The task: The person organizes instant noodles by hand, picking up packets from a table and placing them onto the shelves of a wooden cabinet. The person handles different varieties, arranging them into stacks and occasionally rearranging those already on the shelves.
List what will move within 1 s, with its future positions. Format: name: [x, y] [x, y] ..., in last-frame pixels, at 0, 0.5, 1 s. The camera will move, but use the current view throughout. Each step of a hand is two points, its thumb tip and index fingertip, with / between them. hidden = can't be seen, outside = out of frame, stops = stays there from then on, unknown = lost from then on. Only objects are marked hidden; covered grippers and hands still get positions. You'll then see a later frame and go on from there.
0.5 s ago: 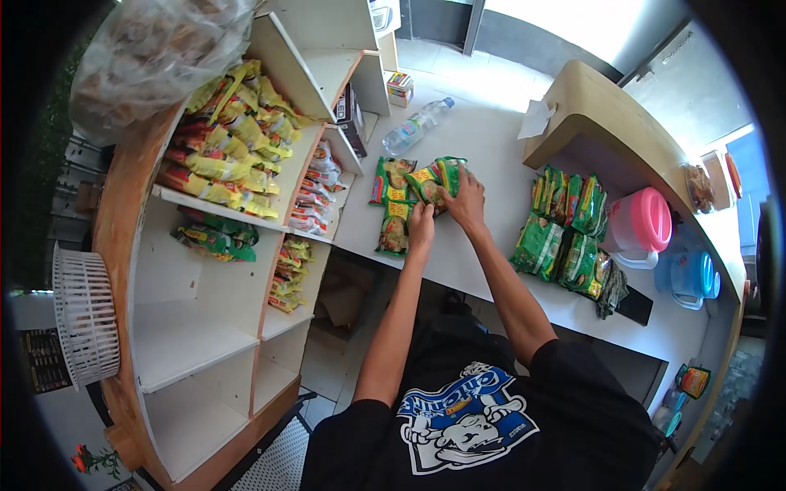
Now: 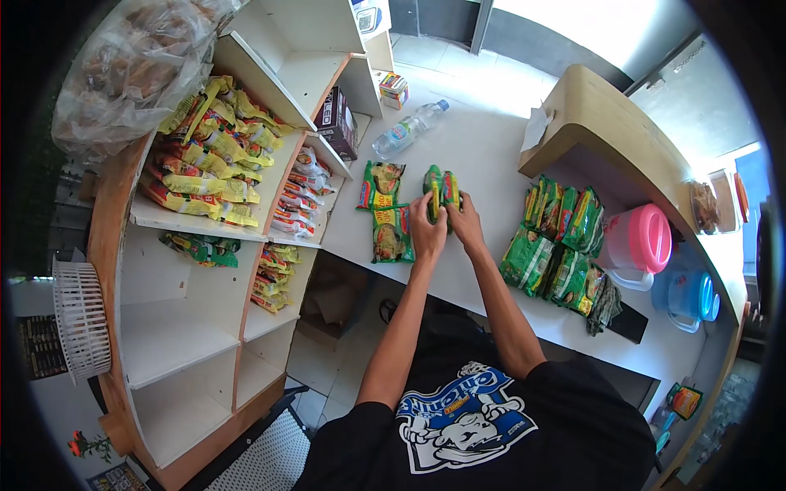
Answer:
bunch of green noodle packets: [441, 193] [443, 196] [298, 291]
left hand: [442, 207]/[429, 193] [449, 221]/[432, 204] [349, 336]/[300, 308]
right hand: [449, 203]/[458, 191] [447, 213]/[459, 193] [343, 337]/[327, 271]

